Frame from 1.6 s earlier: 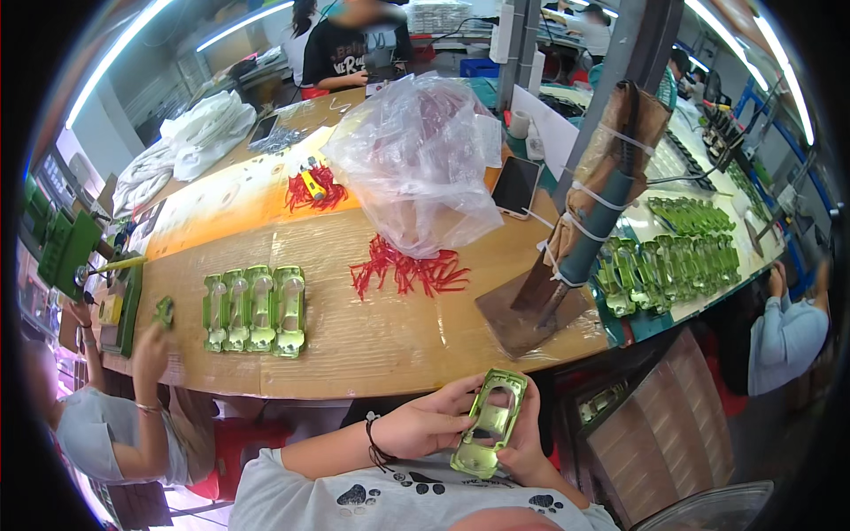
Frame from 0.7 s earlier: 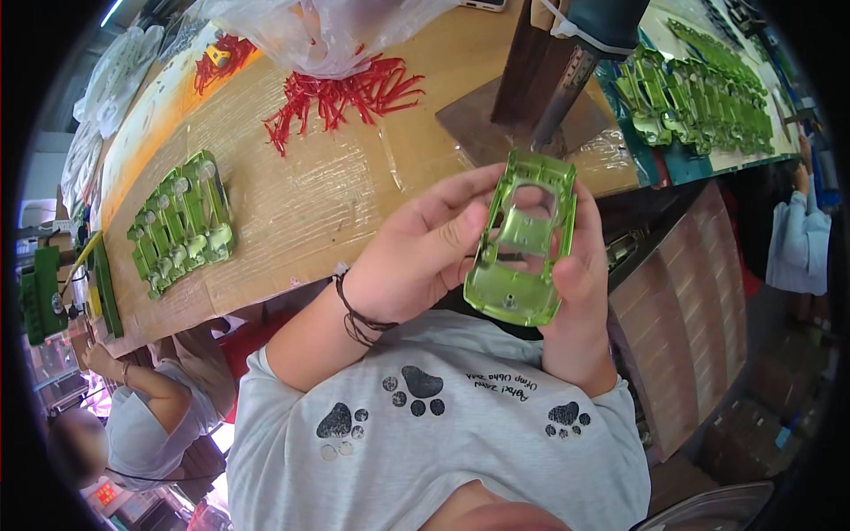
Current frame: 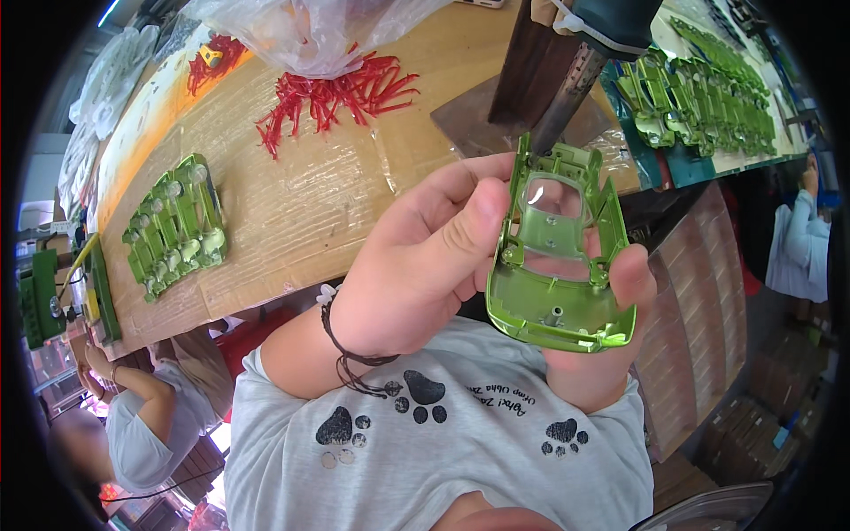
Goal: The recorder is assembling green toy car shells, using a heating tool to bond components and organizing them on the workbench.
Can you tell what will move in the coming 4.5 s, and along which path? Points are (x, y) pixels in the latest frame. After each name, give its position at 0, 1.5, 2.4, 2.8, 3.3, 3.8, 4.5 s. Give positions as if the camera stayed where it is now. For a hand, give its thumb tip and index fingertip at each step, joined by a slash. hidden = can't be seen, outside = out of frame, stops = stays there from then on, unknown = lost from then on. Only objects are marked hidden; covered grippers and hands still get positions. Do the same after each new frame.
green toy car shell: (559, 247) (620, 211) (649, 109) (639, 107) stops
green toy car shell: (203, 208) (203, 208) (203, 208) (210, 198) (217, 205) (260, 255) (254, 303)
green toy car shell: (183, 220) (183, 220) (183, 220) (183, 220) (177, 228) (184, 238) (184, 238)
left hand: (498, 174)/(528, 164) (446, 327)/(479, 231) outside (249, 238)/(224, 208) (250, 247)/(230, 218) (286, 307)/(278, 288) (282, 349)/(249, 237)
right hand: (642, 256)/(555, 168) (641, 230)/(654, 179) (656, 104)/(664, 95) (703, 161)/(714, 155) (299, 180)/(299, 154) (293, 147)/(302, 139) (322, 125)/(315, 109)

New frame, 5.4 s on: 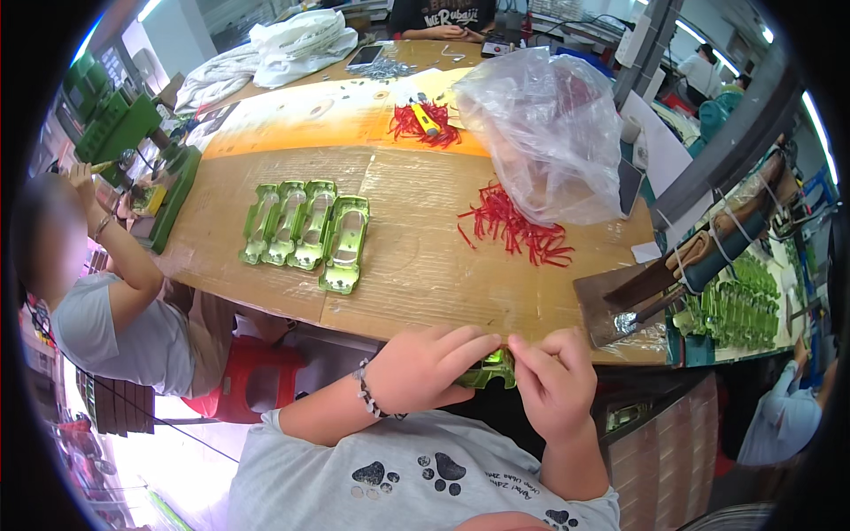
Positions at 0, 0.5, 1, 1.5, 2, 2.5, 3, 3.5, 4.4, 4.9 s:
green toy car shell: (486, 368) (521, 384) (555, 351) (560, 353) (546, 406) (603, 393) (628, 366) (638, 361) (624, 356) (627, 350)
left hand: (464, 395)/(491, 341) (486, 402)/(529, 355) (512, 363)/(546, 319) (511, 370)/(567, 311) (523, 444)/(564, 383) (596, 378)/(611, 370) (612, 350)/(619, 328) (622, 342)/(624, 327) (611, 338)/(597, 311) (609, 331)/(598, 312)
right hand: (519, 361)/(513, 342) (552, 375)/(557, 359) (589, 348)/(600, 326) (593, 346)/(595, 325) (582, 423)/(577, 401) (620, 407)/(613, 359) (653, 381)/(632, 328) (664, 368)/(637, 330) (656, 362)/(613, 318) (657, 357)/(616, 316)

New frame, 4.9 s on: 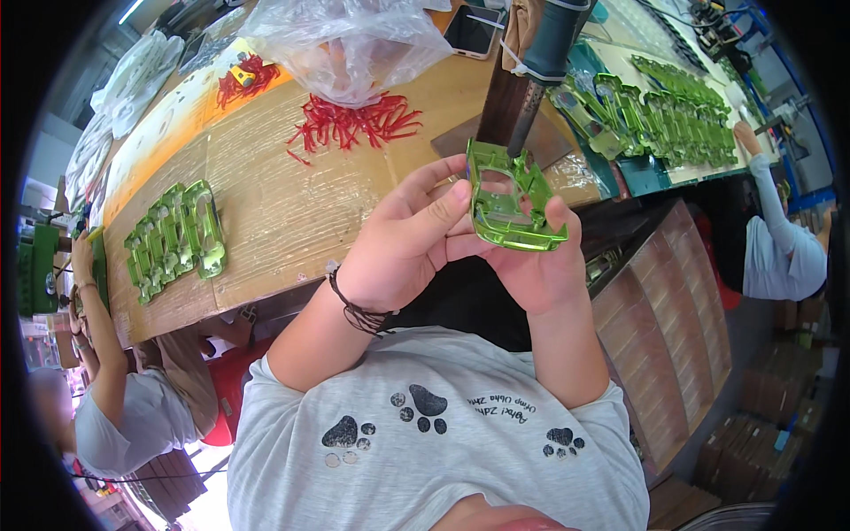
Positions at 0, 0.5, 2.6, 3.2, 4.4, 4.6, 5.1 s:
green toy car shell: (513, 196) (515, 242) hidden hidden hidden hidden hidden
green toy car shell: (205, 230) (205, 230) (202, 208) (203, 222) (249, 221) (249, 221) (260, 213)
green toy car shell: (181, 231) (181, 231) (177, 212) (181, 213) (234, 209) stops
green toy car shell: (163, 242) (163, 242) (163, 242) (169, 230) (224, 210) stops
green toy car shell: (149, 254) (149, 254) (149, 254) (149, 254) (200, 208) (208, 206) (207, 210)
green toy car shell: (137, 267) (137, 267) (137, 267) (137, 267) (178, 209) (184, 203) (184, 219)
small red plastic strip: hidden hidden hidden hidden (361, 189) (372, 182) (310, 257)
left hand: (459, 181)/(468, 165) (471, 240)/(475, 202) (222, 221)/(186, 210) (230, 228)/(197, 208) (210, 231)/(184, 217) (214, 229)/(185, 215) (160, 266)/(146, 259)
right hand: (557, 192)/(492, 161) (552, 248)/(517, 196) (631, 144)/(636, 139) (320, 221)/(305, 175) (375, 197)/(365, 184) (381, 192)/(373, 181) (325, 263)/(315, 251)

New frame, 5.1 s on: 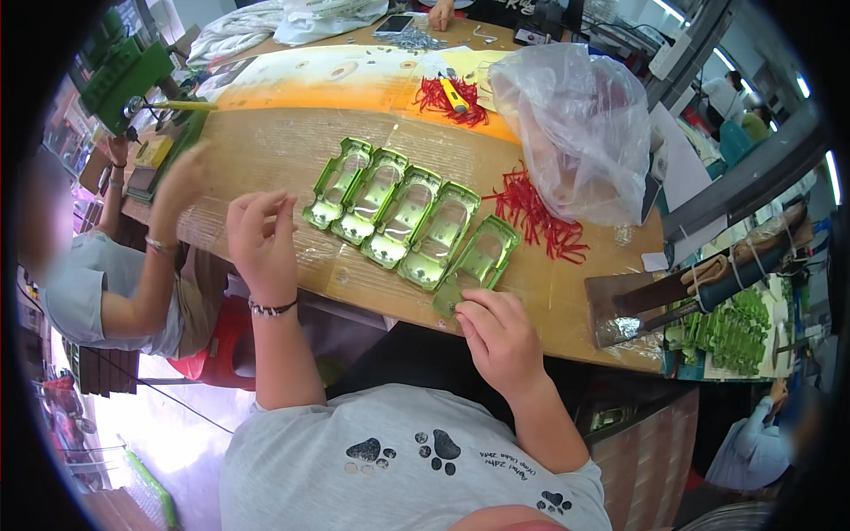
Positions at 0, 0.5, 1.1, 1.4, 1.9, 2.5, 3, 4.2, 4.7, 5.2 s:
green toy car shell: (478, 265) (490, 292) (515, 310) (510, 321) (526, 377) (553, 390) (554, 391) (554, 429) (570, 436) (585, 421)
small red plastic strip: (456, 311) hidden hidden hidden hidden (567, 344) (568, 344) (560, 421) hidden hidden
left hand: (287, 207)/(280, 189) (464, 331)/(460, 264) (487, 345)/(494, 286) (486, 344)/(489, 281) (493, 342)/(531, 316) (513, 337)/(539, 339) (510, 335)/(544, 335) (532, 417)/(552, 408) (538, 428)/(557, 416) (554, 408)/(571, 387)
right hand: (463, 323)/(466, 310) (471, 345)/(474, 334) (481, 349)/(486, 342) (486, 345)/(495, 339) (585, 350)/(597, 346) (577, 356)/(585, 341) (580, 360)/(586, 343) (545, 456)/(555, 438) (542, 465)/(562, 447) (532, 449)/(582, 408)

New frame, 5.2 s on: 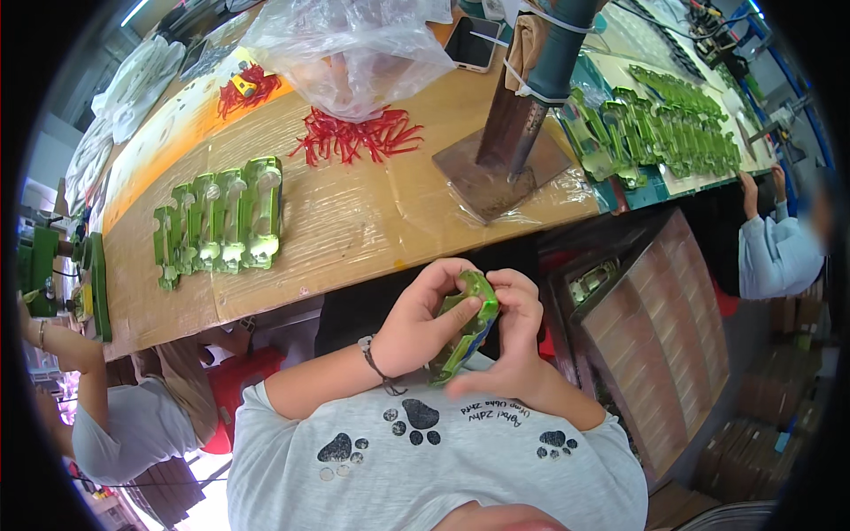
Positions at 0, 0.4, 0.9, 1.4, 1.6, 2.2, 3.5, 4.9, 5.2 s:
green toy car shell: (465, 327) (497, 283) (531, 247) (537, 239) (525, 231) (515, 231) (566, 139) (589, 160) (589, 160)
row of green car shells: (676, 138) (676, 138) (676, 138) (676, 138) (676, 138) (676, 138) (676, 138) (696, 142) (694, 148)
left hand: (475, 312)/(480, 280) (463, 292)/(492, 237) (498, 253)/(501, 184) (496, 234)/(503, 184) (485, 231)/(484, 178) (469, 241)/(463, 180) (245, 247)/(234, 215) stops
right hand: (459, 373)/(497, 300) (528, 294)/(521, 231) (590, 241)/(537, 186) (599, 217)/(530, 187) (584, 208)/(514, 181) (571, 211)/(493, 184) (586, 156)/(594, 155) (657, 148)/(656, 157) (665, 171)/(669, 177)

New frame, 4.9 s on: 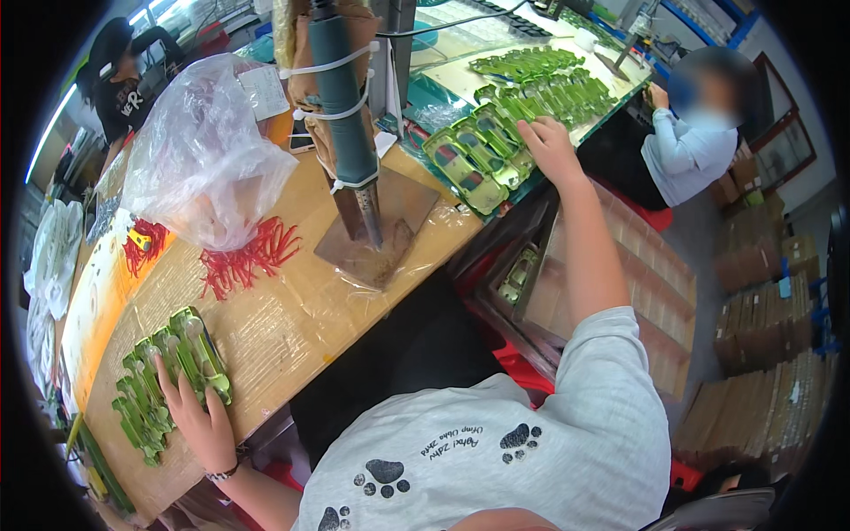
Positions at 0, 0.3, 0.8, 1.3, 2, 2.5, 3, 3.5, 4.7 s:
green toy car shell: (483, 154) (483, 154) (483, 154) (483, 154) (491, 136) hidden hidden hidden hidden
green toy car shell: (464, 171) (464, 171) (464, 171) (464, 171) (473, 145) (449, 178) hidden hidden hidden
green toy car shell: (202, 353) (202, 353) (202, 353) (202, 353) (202, 353) (205, 360) (218, 388) (238, 366) (308, 386)
green toy car shell: (177, 358) (177, 358) (177, 358) (177, 358) (177, 358) (166, 364) (177, 382) stops
green toy car shell: (150, 378) (150, 378) (150, 378) (150, 378) (150, 378) (150, 378) (159, 385) (168, 388) (168, 388)
small red plastic strip: hidden hidden hidden hidden hidden hidden hidden (268, 273) (291, 373)
left hand: (202, 395)/(181, 368) (200, 394)/(181, 369) (199, 393)/(180, 371) (198, 394)/(179, 370) (202, 392)/(182, 367) (214, 398)/(190, 370) (222, 424)/(197, 391) (265, 386)/(228, 356) (328, 408)/(273, 377)
right hand: (521, 129)/(526, 136) (538, 145)/(545, 148) (538, 130)/(555, 117) (550, 124)/(560, 110) (477, 171)/(486, 130) (529, 320)/(549, 292) (264, 282)/(270, 268) (275, 279)/(284, 271) (319, 368)/(291, 371)

